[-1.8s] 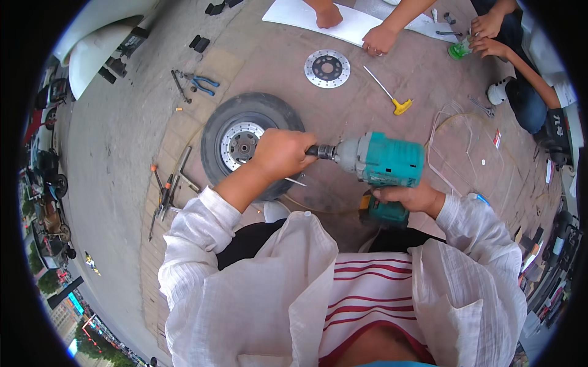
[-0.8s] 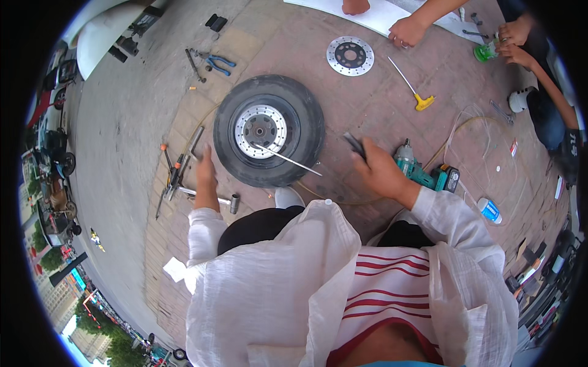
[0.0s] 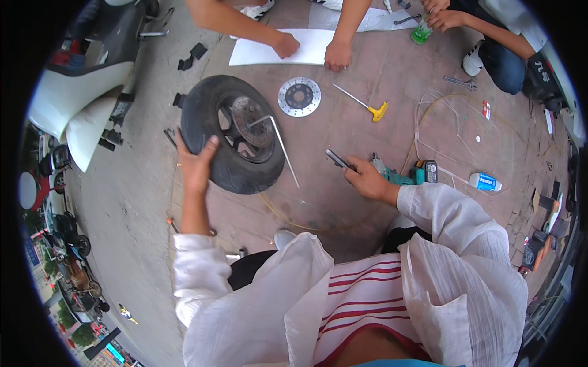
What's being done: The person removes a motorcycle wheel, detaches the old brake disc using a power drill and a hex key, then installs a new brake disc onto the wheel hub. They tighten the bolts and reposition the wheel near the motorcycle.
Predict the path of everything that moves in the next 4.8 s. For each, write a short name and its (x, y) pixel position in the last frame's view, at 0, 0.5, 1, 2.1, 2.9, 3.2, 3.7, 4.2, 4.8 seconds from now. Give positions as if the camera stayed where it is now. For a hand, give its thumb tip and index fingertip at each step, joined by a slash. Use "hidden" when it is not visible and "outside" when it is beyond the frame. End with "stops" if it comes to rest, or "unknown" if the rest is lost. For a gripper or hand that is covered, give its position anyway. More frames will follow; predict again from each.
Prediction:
dark metal socket tube: (338, 160) (350, 154) (348, 148) (315, 164) (313, 174) (310, 182) (317, 182) (320, 187) (320, 187)
motorcycle wheel with black tire: (233, 134) (261, 124) (259, 118) (249, 134) (258, 134) (259, 133) (267, 137) (275, 136) (278, 135)
silver L-shaped hex key: (281, 145) (281, 145) (309, 99) (292, 120) (300, 132) (297, 139) (304, 142) (309, 146) (307, 147)
perforated steel brake disc: (250, 122) (288, 113) hidden (263, 111) (282, 109) (290, 107) (299, 116) (311, 114) (315, 110)
left hand: (217, 139)/(184, 128) (237, 84)/(206, 90) (240, 78)/(208, 83) (224, 103)/(194, 105) (231, 103)/(202, 98) (228, 109)/(198, 98) (236, 115)/(206, 107) (246, 118)/(211, 104) (246, 121)/(211, 106)
right hand: (345, 171)/(347, 171) (359, 169)/(355, 160) (359, 163)/(354, 151) (316, 170)/(324, 177) (321, 186)/(329, 180) (318, 184)/(338, 159) (324, 192)/(335, 169) (327, 195)/(336, 176) (328, 195)/(333, 182)

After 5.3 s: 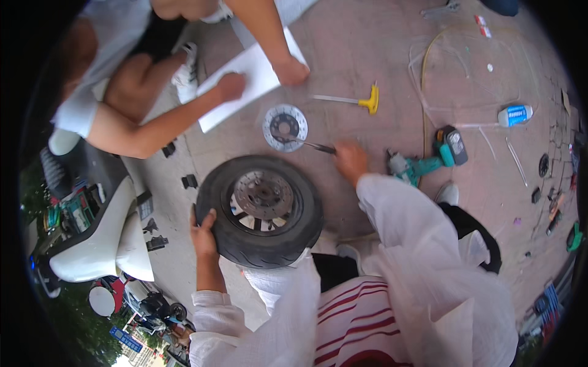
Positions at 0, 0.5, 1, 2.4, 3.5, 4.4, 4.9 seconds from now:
dark metal socket tube: (325, 149) (315, 133) (373, 162) stops
motorcycle wheel with black tire: (260, 209) (259, 205) (281, 217) (295, 222) (281, 216) (268, 215) (279, 218)
silver L-shaped hex key: (296, 140) (271, 113) (271, 113) (318, 187) (317, 186) (304, 193) (312, 183)
perforated steel brake disc: (263, 194) (269, 189) (286, 201) (300, 202) (287, 198) (280, 200) (293, 203)
left hand: (214, 210)/(202, 201) (222, 214)/(208, 208) (254, 242)/(228, 239) (274, 242)/(240, 246) (247, 215)/(214, 218) (238, 221)/(211, 212) (256, 228)/(218, 221)
right hand: (339, 153)/(339, 141) (327, 127)/(318, 106) (354, 140)/(341, 124) (314, 193)/(312, 192) (325, 201)/(332, 194) (351, 221)/(324, 232) (354, 208)/(337, 204)

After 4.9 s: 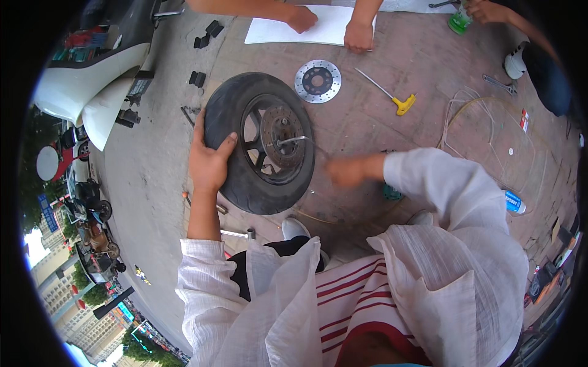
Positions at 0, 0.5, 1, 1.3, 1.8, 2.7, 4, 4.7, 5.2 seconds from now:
motorcycle wheel with black tire: (259, 143) (265, 145) (262, 146) (261, 147) (257, 147) (256, 149) (283, 170) (303, 152) (303, 152)
silver L-shaped hex key: (303, 139) (301, 119) (300, 121) (299, 122) (285, 151) (284, 152) (268, 145) (301, 172) (333, 169)
perforated steel brake disc: (281, 137) (289, 139) (278, 146) (283, 141) (280, 137) (277, 143) (280, 168) (294, 154) (294, 154)
left hand: (233, 135)/(204, 111) (239, 142)/(206, 117) (237, 143)/(205, 119) (233, 145)/(204, 121) (229, 151)/(201, 127) (225, 155)/(196, 134) (255, 201)/(255, 192) (201, 150)/(202, 146) (290, 150)/(289, 144)
right hand: (327, 184)/(313, 175) (309, 123)/(301, 114) (293, 158)/(273, 149) (310, 117)/(303, 105) (293, 189)/(267, 178) (263, 219)/(263, 207) (315, 153)/(330, 148) (277, 201)/(271, 193) (315, 182)/(329, 182)

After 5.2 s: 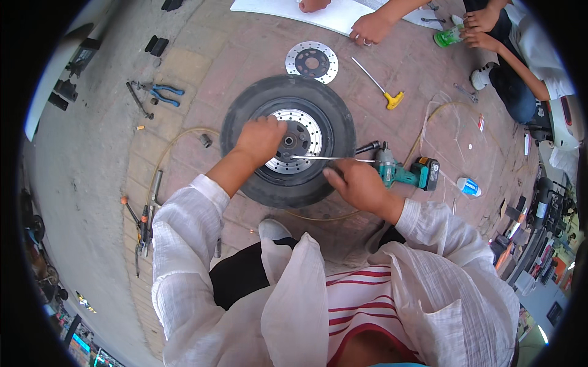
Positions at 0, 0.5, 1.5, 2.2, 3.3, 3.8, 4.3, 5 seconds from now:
silver L-shaped hex key: (329, 159) (268, 100) (297, 120) (295, 183) (262, 142) (297, 96) (334, 129) (294, 92)
left hand: (277, 137)/(276, 129) (253, 124)/(248, 119) (244, 142)/(232, 141) (243, 145)/(225, 145) (238, 151)/(231, 143) (237, 145)/(228, 136) (237, 148)/(225, 139) (230, 150)/(223, 135)
right hand: (328, 172)/(339, 172) (275, 134)/(279, 128) (286, 126)/(293, 127) (272, 136)/(272, 151) (231, 184)/(226, 173) (290, 81)/(303, 86) (338, 180)/(349, 158) (301, 81)/(310, 68)

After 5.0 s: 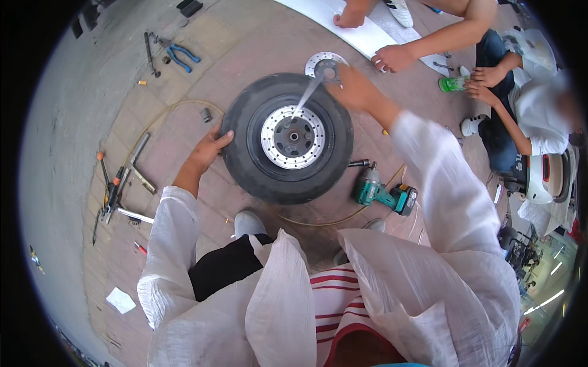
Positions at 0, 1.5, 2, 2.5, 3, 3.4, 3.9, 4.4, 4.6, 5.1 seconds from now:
silver L-shaped hex key: (307, 95) (325, 129) (311, 141) (327, 101) (323, 106) (349, 115) (293, 87) (391, 128) (392, 148) (392, 148)
left hand: (234, 129)/(227, 115) (235, 169)/(239, 170) (245, 157)/(244, 148) (244, 156)/(244, 148) (205, 146)/(209, 139) (236, 135)/(233, 128) (278, 127)/(276, 118) (287, 130)/(276, 120) (287, 124)/(272, 118) (282, 128)/(272, 118)
right hand: (325, 85)/(333, 77) (321, 130)/(326, 133) (311, 137)/(313, 145) (337, 85)/(342, 68) (342, 114)/(345, 105) (329, 149)/(341, 140) (298, 113)/(303, 114) (393, 141)/(394, 140) (346, 136)/(352, 131) (301, 142)/(311, 134)

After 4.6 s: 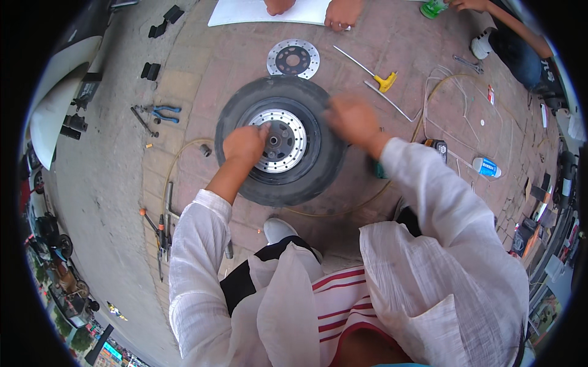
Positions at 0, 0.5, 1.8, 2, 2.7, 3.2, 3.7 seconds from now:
left hand: (268, 130)/(254, 131) (266, 136)/(253, 131) (255, 126)/(249, 134) (244, 134)/(244, 131) (276, 154)/(264, 159) (276, 150)/(264, 161) (274, 147)/(262, 154)
right hand: (329, 115)/(335, 107) (286, 141)/(294, 129) (294, 140)/(288, 131) (288, 139)/(282, 131) (289, 137)/(282, 132) (286, 131)/(274, 126) (309, 123)/(310, 132)

